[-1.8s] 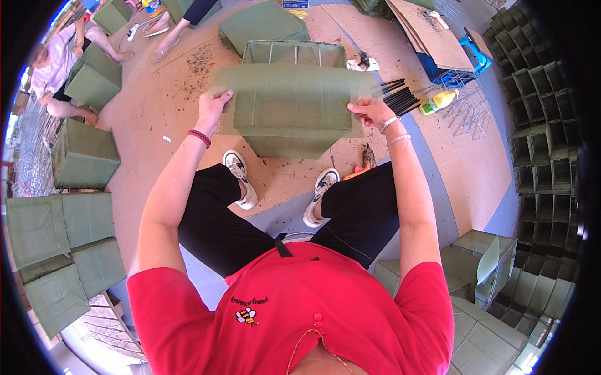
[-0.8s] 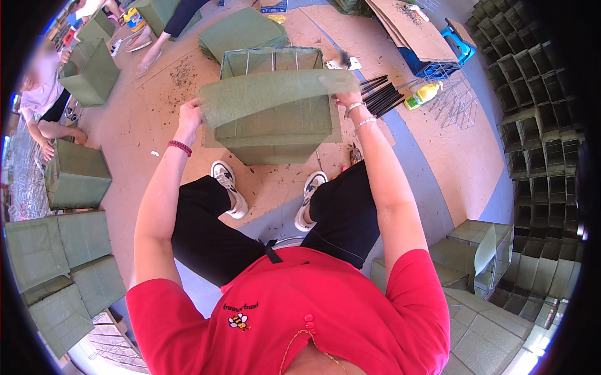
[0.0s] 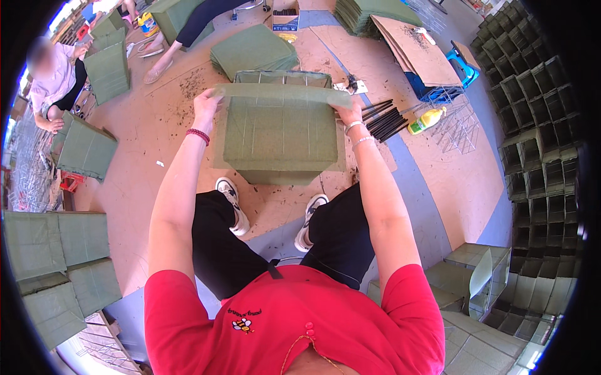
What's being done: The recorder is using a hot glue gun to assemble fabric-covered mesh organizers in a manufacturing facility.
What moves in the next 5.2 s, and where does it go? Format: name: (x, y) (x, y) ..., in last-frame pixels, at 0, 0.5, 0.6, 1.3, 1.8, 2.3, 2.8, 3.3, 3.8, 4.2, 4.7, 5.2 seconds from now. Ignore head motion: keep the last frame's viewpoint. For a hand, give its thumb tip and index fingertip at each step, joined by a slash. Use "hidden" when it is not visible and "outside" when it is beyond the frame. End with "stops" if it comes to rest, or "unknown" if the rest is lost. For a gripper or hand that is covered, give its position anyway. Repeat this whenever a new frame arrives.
green mesh fabric sheet: (281, 127) (280, 118) (280, 118) (278, 120) (277, 118) (280, 116) (282, 120) (270, 122) (267, 117) (267, 111) (272, 102) (263, 109)
fabric-covered wire organizer box: (281, 133) (281, 133) (281, 133) (281, 133) (281, 133) (281, 133) (282, 128) (270, 131) (268, 130) (268, 123) (275, 113) (264, 117)
orange hot glue gun: (356, 176) (356, 176) (356, 176) (356, 176) (356, 176) (356, 176) (356, 176) (356, 176) (356, 176) (353, 185) (351, 192) (345, 191)
left hand: (223, 90)/(222, 90) (227, 84)/(226, 87) (227, 85)/(226, 87) (223, 89)/(214, 84) (234, 97)/(229, 83) (243, 88)/(236, 69) (247, 78)/(244, 69) (206, 95)/(205, 90) (207, 92)/(205, 89) (200, 95)/(201, 94) (209, 103)/(209, 106) (201, 109)/(202, 115)
right hand: (327, 99)/(334, 105) (327, 86)/(337, 94) (327, 86)/(336, 94) (325, 90)/(343, 72) (321, 94)/(334, 80) (325, 97)/(336, 84) (326, 99)/(335, 91) (297, 76)/(299, 72) (340, 135)/(340, 124) (318, 138)/(324, 123) (352, 195)/(353, 199) (331, 201)/(347, 191)

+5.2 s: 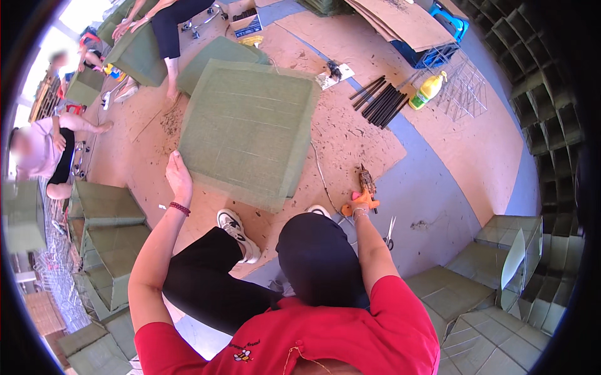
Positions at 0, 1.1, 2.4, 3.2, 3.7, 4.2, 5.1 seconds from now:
orange hot glue gun: (364, 191) (331, 219) (339, 193) (348, 149) (354, 121) (350, 116) (349, 130)
left hand: (178, 151)/(184, 154) (214, 151)/(215, 133) unknown
right hand: (351, 204)/(368, 189) (341, 234)/(346, 222) (350, 203)/(353, 199) (362, 158)/(364, 157) (366, 126)/(367, 128) (363, 119)/(362, 123) (361, 133)/(362, 135)

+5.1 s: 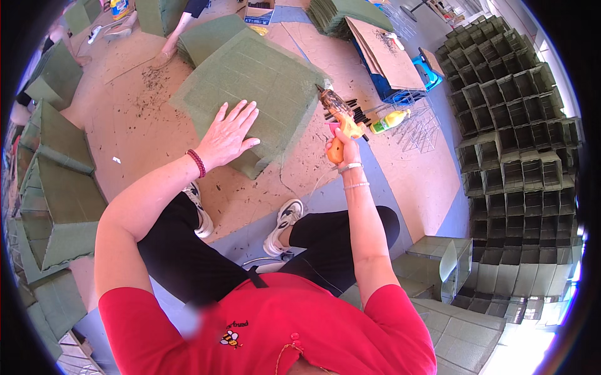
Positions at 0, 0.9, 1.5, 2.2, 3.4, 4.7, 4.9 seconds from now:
green mesh fabric sheet: hidden hidden (251, 92) hidden hidden (267, 86) (263, 86)
fabric-covered wire organizer box: (252, 111) (252, 111) (252, 111) (252, 111) (252, 111) (263, 103) (260, 104)
orange hot glue gun: (340, 120) (343, 116) (326, 157) (325, 168) (327, 155) (344, 104) (341, 122)
right hand: (337, 129)/(335, 131) (340, 125)/(337, 128) (320, 171)/(321, 170) (319, 185)/(320, 184) (319, 170)/(320, 169) (334, 107)/(334, 108) (335, 127)/(334, 128)

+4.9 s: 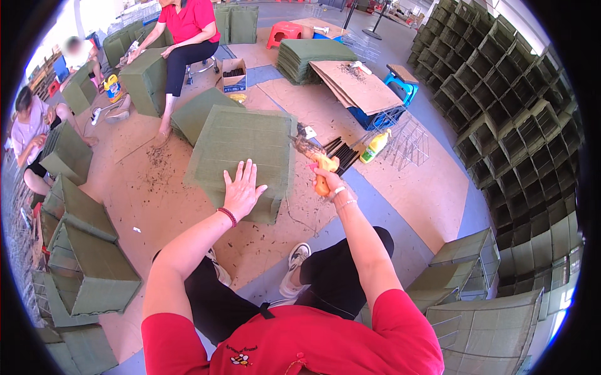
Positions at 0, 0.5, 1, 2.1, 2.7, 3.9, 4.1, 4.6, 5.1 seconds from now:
orange hot glue gun: (319, 162) (318, 192) (304, 185) (303, 221) (251, 229) (248, 230) (249, 229) stops
left hand: (265, 188)/(252, 165) (208, 185)/(202, 158) (212, 196)/(197, 167) (210, 196)/(213, 191) (208, 192)/(214, 188) (209, 190)/(210, 187) stops
right hand: (315, 168)/(315, 170) (305, 196)/(308, 189) (296, 189)/(296, 188) (297, 232)/(294, 227) (242, 239)/(240, 238) (238, 241)/(237, 238) (239, 240)/(239, 239) (241, 240)/(241, 239) (244, 239)/(243, 238)

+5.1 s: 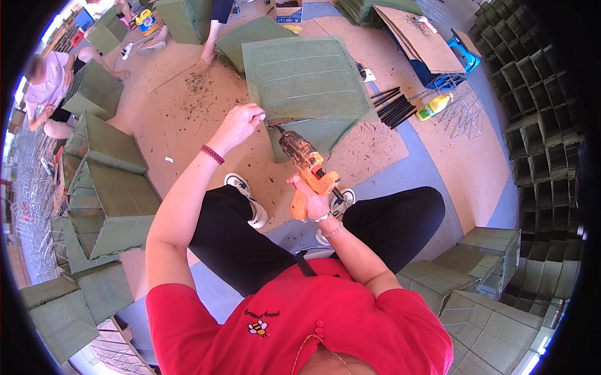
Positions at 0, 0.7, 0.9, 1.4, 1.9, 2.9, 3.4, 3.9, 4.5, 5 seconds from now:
orange hot glue gun: (308, 169) (315, 167) (316, 167) (315, 167) (313, 167) (327, 165) (314, 168) (319, 166) (327, 163) (332, 163)
right hand: (296, 178)/(295, 177) (303, 175)/(303, 171) (303, 175)/(304, 172) (303, 174)/(303, 171) (300, 175)/(300, 174) (312, 172)/(313, 169) (300, 175)/(299, 173) (305, 174)/(305, 171) (313, 171)/(313, 168) (318, 169)/(318, 166)

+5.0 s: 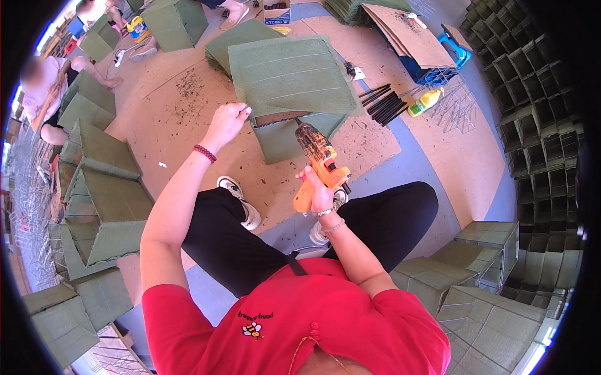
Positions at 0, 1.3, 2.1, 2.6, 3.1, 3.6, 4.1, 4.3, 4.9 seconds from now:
orange hot glue gun: (320, 161) (334, 158) (344, 157) (346, 156) (349, 155) (336, 159) (336, 158) (343, 156) (352, 153)
right hand: (306, 168)/(307, 165) (321, 163)/(321, 162) (330, 160)/(329, 159) (331, 160)/(331, 160) (334, 159)/(333, 160) (322, 164)/(322, 164) (323, 163)/(321, 164) (330, 160)/(328, 161) (339, 157)/(337, 159)

